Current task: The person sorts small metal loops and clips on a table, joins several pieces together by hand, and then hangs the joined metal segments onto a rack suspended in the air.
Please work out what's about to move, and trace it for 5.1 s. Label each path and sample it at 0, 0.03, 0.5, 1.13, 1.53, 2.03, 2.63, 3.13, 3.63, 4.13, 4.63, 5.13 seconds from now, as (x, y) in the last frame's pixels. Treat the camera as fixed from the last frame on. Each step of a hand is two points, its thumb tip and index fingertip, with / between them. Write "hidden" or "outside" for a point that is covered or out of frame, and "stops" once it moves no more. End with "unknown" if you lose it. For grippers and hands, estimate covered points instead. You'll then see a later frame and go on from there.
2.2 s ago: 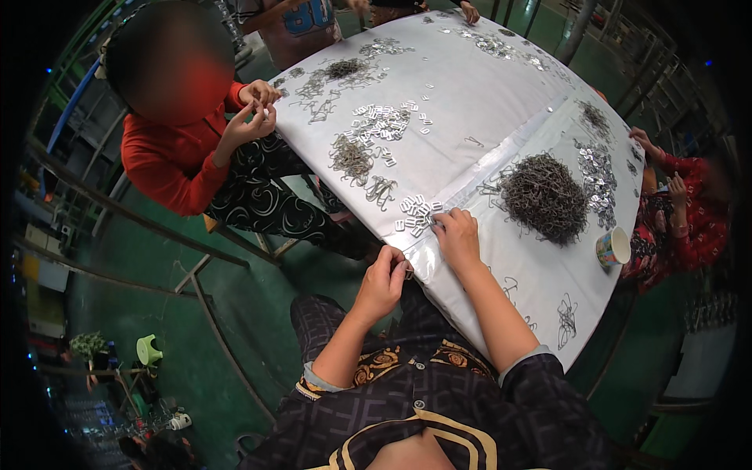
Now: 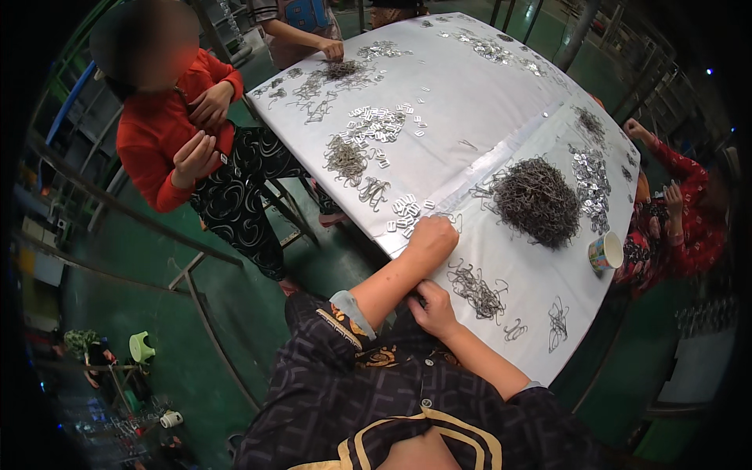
joined metal hooks and clips: (417, 298) (415, 294) (399, 287) (385, 289) (383, 292) (388, 281) (394, 291) (401, 294) (390, 295) stops
bent wire hook: (458, 222) (458, 222) (458, 222) (458, 222) (458, 222) (458, 222) (458, 222) (446, 238) (434, 253) stops
flat slotted metal clip: hidden hidden hidden (432, 205) (432, 204) (395, 267) hidden hidden hidden hidden hidden hidden
left hand: (441, 237)/(438, 236) (440, 236)/(437, 234) (388, 283)/(386, 279) (382, 287)/(379, 283) (379, 290)/(376, 287) (384, 284)/(382, 279) (391, 257)/(393, 251) (442, 239)/(453, 228) (416, 253)/(420, 251) (417, 243)/(414, 241) (384, 290)/(381, 288) (380, 284)/(380, 282)
right hand: (407, 297)/(409, 289) (407, 297)/(409, 289) (404, 291)/(407, 286) (434, 213)/(437, 203) (432, 206)/(436, 201) (398, 273)/(399, 270) (397, 295)/(398, 287) (395, 300)/(397, 292) (393, 301)/(395, 294) (394, 297)/(396, 291) (399, 295)/(399, 286) (403, 274)/(409, 265)

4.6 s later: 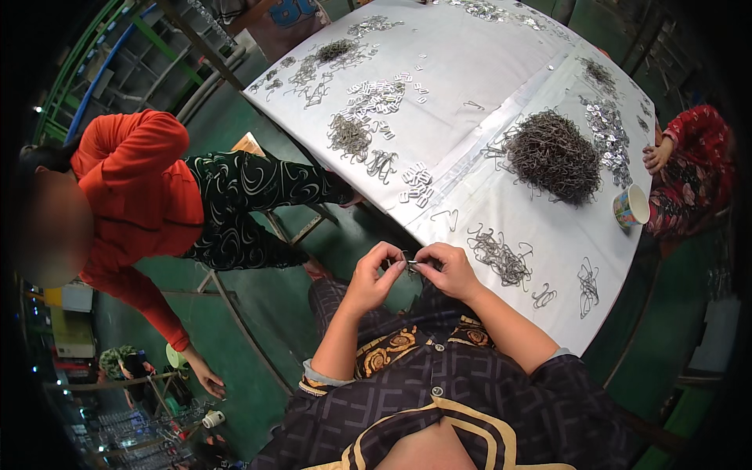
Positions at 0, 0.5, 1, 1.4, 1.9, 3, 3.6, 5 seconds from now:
bent wire hook: (441, 215) (441, 215) (441, 215) (441, 215) (441, 215) (390, 255) hidden hidden
flat slotted metal clip: hidden (420, 238) (422, 197) (407, 247) hidden hidden hidden hidden
left hand: (402, 264)/(399, 262) (398, 258)/(397, 256) (397, 262)/(396, 260) (403, 261)/(401, 257) (424, 222)/(425, 218) (411, 251)/(408, 249) (408, 251)/(406, 246) (401, 258)/(398, 255)
right hand: (418, 268)/(418, 259) (420, 245)/(425, 236) (418, 205)/(427, 198) (412, 250)/(415, 244) (426, 269)/(428, 261) (421, 261)/(422, 251) (415, 192)/(409, 175) (450, 186)/(452, 181)

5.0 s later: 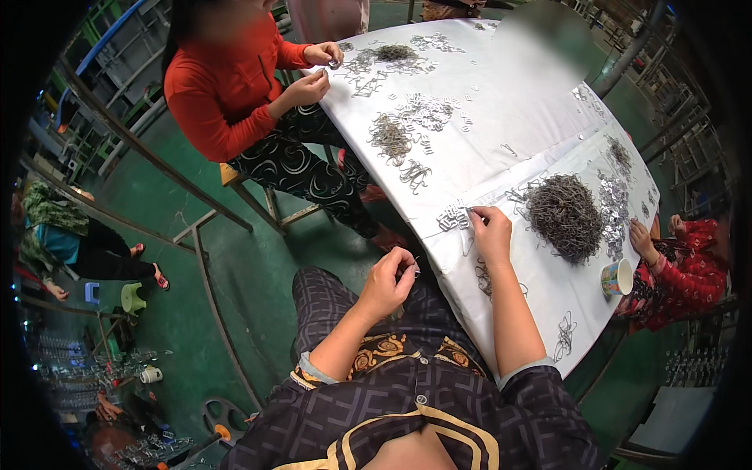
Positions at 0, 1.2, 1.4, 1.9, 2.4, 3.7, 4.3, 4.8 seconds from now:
bent wire hook: (466, 243) (466, 243) hidden hidden hidden hidden hidden (394, 253)
left hand: (413, 267)/(410, 264) (430, 250)/(429, 248) (459, 248)/(454, 248) (475, 248)/(472, 248) (490, 250)/(489, 250) (421, 264)/(417, 261) (416, 265)/(410, 262) (395, 265)/(392, 260)
right hand: (470, 216)/(473, 211) (431, 281)/(433, 275) (431, 287)/(431, 278) (428, 285)/(432, 271) (438, 282)/(454, 257) (443, 270)/(444, 266) (442, 270)/(443, 268) (423, 276)/(424, 271)

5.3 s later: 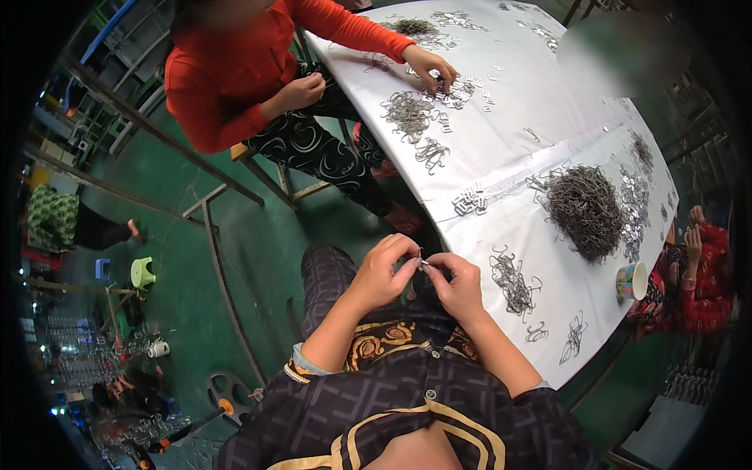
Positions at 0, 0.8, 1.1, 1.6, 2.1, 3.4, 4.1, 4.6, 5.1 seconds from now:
flat slotted metal clip: hidden (481, 204) (446, 235) (434, 253) hidden hidden hidden hidden hidden
left hand: (415, 261)/(414, 255) (409, 255)/(407, 252) (422, 258)/(420, 254) (420, 263)/(419, 258) (420, 270)/(420, 264) (516, 207)/(528, 201) (529, 204)/(537, 208) (495, 202)/(505, 200) (513, 151)/(525, 149)
right hand: (428, 268)/(430, 262) (479, 207)/(483, 201) (451, 240)/(448, 230) (439, 257)/(439, 247) (438, 264)/(438, 255) (425, 283)/(422, 274) stops

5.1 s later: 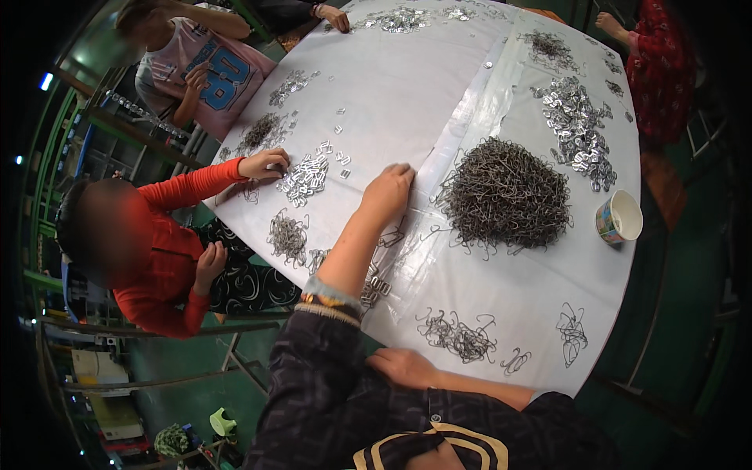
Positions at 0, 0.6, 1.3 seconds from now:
left hand: (399, 188)/(412, 173) (441, 240)/(439, 239) (391, 258)/(391, 252)

